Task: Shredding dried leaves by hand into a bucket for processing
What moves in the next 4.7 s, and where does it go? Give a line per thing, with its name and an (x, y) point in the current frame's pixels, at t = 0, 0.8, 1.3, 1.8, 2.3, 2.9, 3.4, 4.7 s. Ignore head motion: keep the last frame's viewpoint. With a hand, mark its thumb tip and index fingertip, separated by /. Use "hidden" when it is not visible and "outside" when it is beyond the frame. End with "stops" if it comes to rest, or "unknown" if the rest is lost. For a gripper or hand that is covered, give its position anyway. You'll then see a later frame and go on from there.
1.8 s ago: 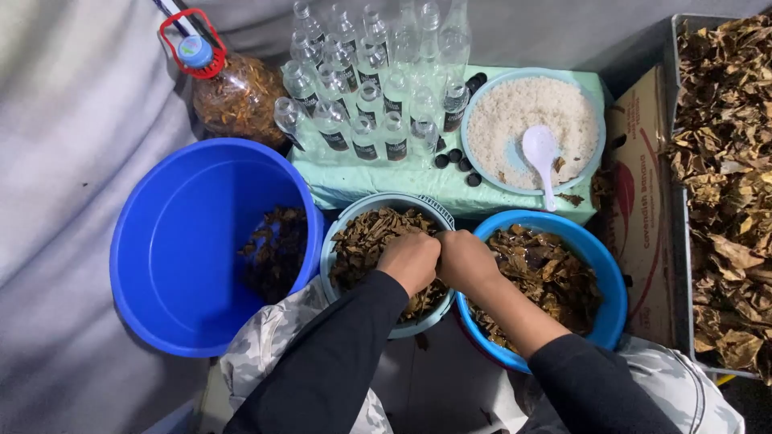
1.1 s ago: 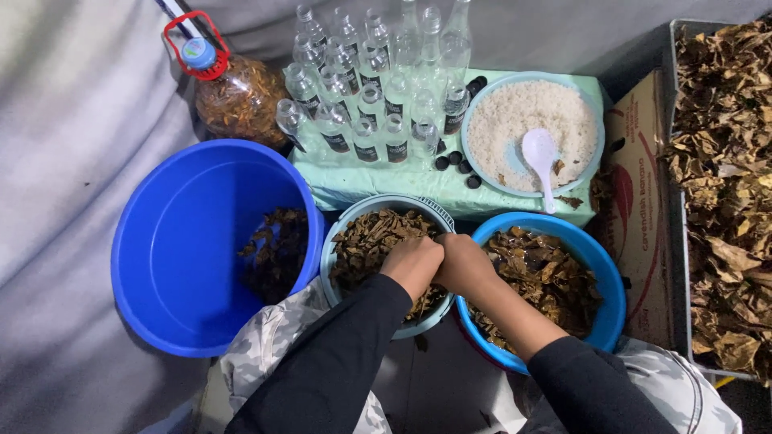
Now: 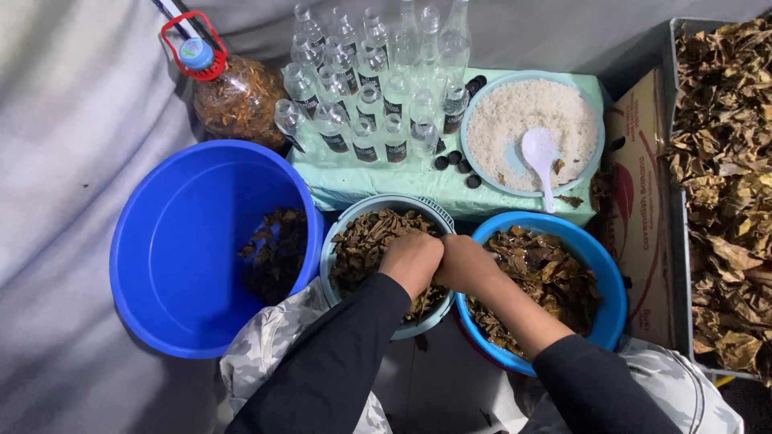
handful of dried leaves: (440, 250) (438, 244) (437, 245) (436, 248) (434, 251) (429, 229) (394, 204) hidden
left hand: (428, 248)/(420, 266) (427, 259)/(419, 264) (424, 245)/(420, 263) (420, 269)/(415, 270) (421, 258)/(417, 266) (412, 226)/(408, 213) (379, 207)/(372, 190) (504, 289)/(500, 290)
right hand: (439, 264)/(442, 267) (440, 258)/(441, 254) (438, 255)/(441, 264) (441, 264)/(437, 259) (439, 263)/(440, 266) (428, 247)/(428, 236) (408, 210)/(408, 200) (538, 297)/(531, 282)

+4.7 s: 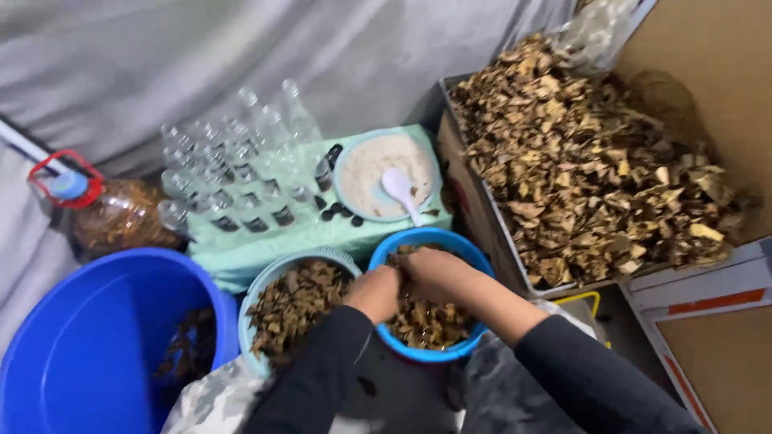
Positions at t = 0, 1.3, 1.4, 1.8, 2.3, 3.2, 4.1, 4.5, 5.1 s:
handful of dried leaves: hidden hidden hidden hidden (561, 168) (513, 171) (328, 272) (337, 283) (338, 295)
clump of dried leaves: hidden (619, 129) (620, 129) (584, 136) hidden hidden hidden hidden hidden
left hand: (390, 293)/(388, 295) (560, 184)/(557, 140) (567, 178)/(561, 132) (570, 175)/(571, 125) (536, 162)/(537, 152) (500, 187)/(496, 165) (325, 277)/(322, 278) (338, 280)/(337, 277) (337, 310)/(326, 274)
right hand: (413, 287)/(407, 279) (625, 144)/(625, 124) (626, 138)/(623, 135) (586, 152)/(582, 146) (577, 181)/(578, 153) (516, 173)/(506, 167) (336, 281)/(322, 260) (333, 315)/(326, 289) (340, 301)/(342, 295)

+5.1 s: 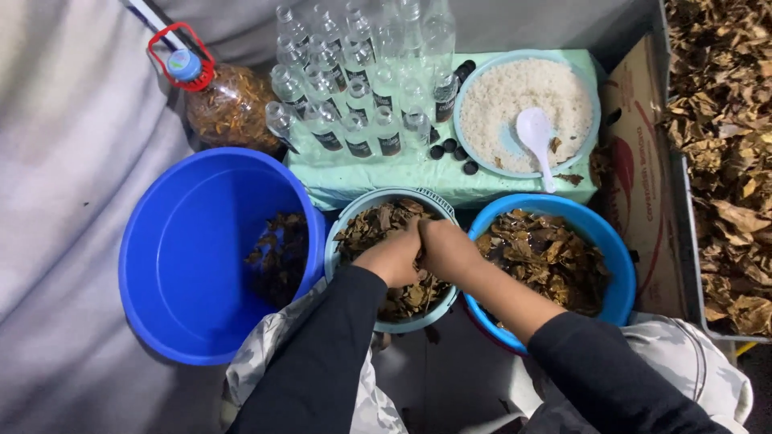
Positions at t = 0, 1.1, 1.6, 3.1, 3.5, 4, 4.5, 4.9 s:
left hand: (415, 261)/(414, 217) (403, 243)/(405, 228) (413, 257)/(406, 249) (403, 243)/(402, 247) (414, 240)/(404, 255) (409, 246)/(400, 260) (407, 230)/(404, 251) (409, 231)/(406, 249)
right hand: (422, 253)/(426, 247) (426, 245)/(419, 225) (428, 244)/(439, 257) (422, 242)/(424, 240) (434, 239)/(435, 243) (430, 238)/(426, 221) (427, 233)/(433, 246) (430, 238)/(433, 247)

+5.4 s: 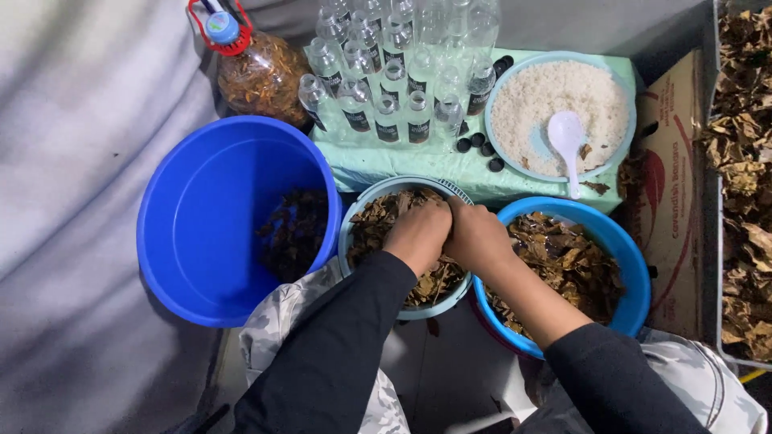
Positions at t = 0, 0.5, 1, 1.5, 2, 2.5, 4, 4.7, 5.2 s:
handful of dried leaves: (450, 219) (445, 227) (453, 221) (452, 229) (449, 219) (443, 225) (445, 211) (441, 233) (439, 208)
left hand: (433, 223)/(433, 222) (431, 230)/(429, 236) (436, 232)/(437, 227) (436, 227)/(431, 236) (433, 242)/(427, 235) (428, 227)/(432, 212) (426, 227)/(429, 197) (425, 235)/(420, 246) (419, 226)/(433, 185)
right hand: (457, 226)/(453, 206) (446, 223)/(449, 233) (452, 234)/(451, 231) (451, 230)/(454, 241) (458, 233)/(453, 211) (446, 232)/(447, 234) (434, 217)/(441, 207) (432, 233)/(450, 251) (427, 214)/(437, 195)

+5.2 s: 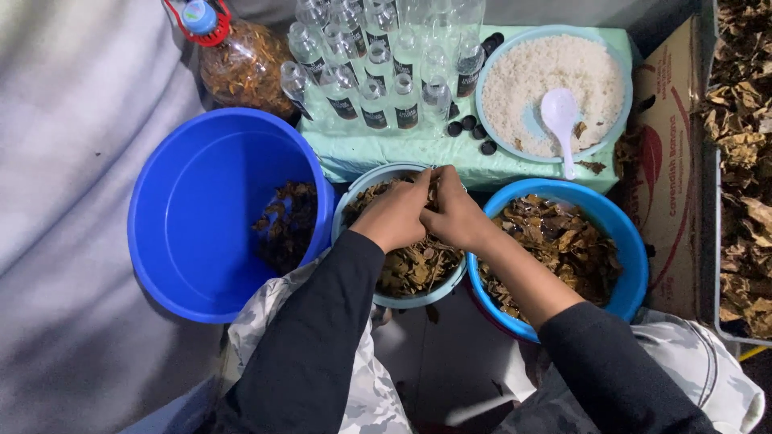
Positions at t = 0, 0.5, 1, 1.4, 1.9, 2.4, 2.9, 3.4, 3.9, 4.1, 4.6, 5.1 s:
handful of dried leaves: (432, 194) (423, 194) (427, 192) (423, 190) (423, 195) (410, 196) (415, 203) (429, 205) (415, 213) (414, 214) (417, 214) hidden
left hand: (411, 212)/(426, 170) (410, 197)/(407, 211) (406, 202)/(414, 169) (406, 199)/(405, 206) (406, 206)/(403, 207) (395, 208)/(389, 225) (396, 204)/(396, 220) (411, 202)/(408, 220) (393, 214)/(396, 196) (396, 211)/(397, 194) (393, 206)/(394, 184) (557, 225)/(559, 229)
right hand: (419, 200)/(430, 181) (417, 196)/(422, 191) (422, 194)/(422, 186) (422, 198)/(429, 201) (430, 213)/(435, 182) (411, 209)/(419, 222) (409, 217)/(418, 209) (424, 212)/(435, 232) (409, 220)/(413, 242) (410, 224)/(416, 249) (416, 220)/(426, 240) (576, 248)/(585, 244)

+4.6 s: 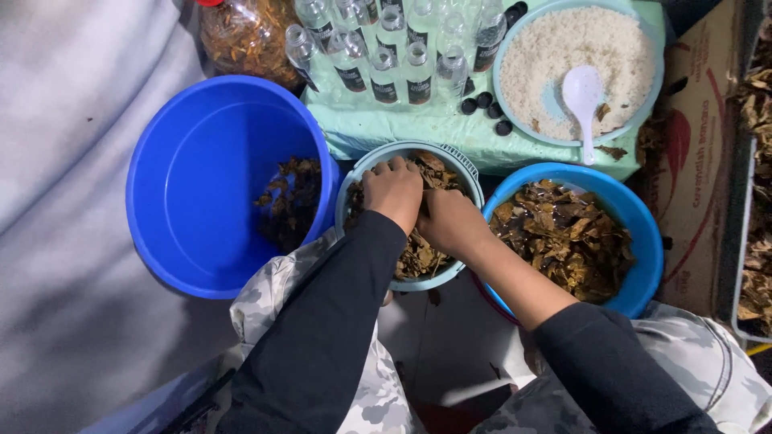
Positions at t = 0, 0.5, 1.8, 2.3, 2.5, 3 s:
left hand: (399, 191)/(401, 168) (571, 213)/(572, 217) outside outside outside outside
right hand: (423, 205)/(433, 226) (590, 237)/(599, 233) outside outside outside outside

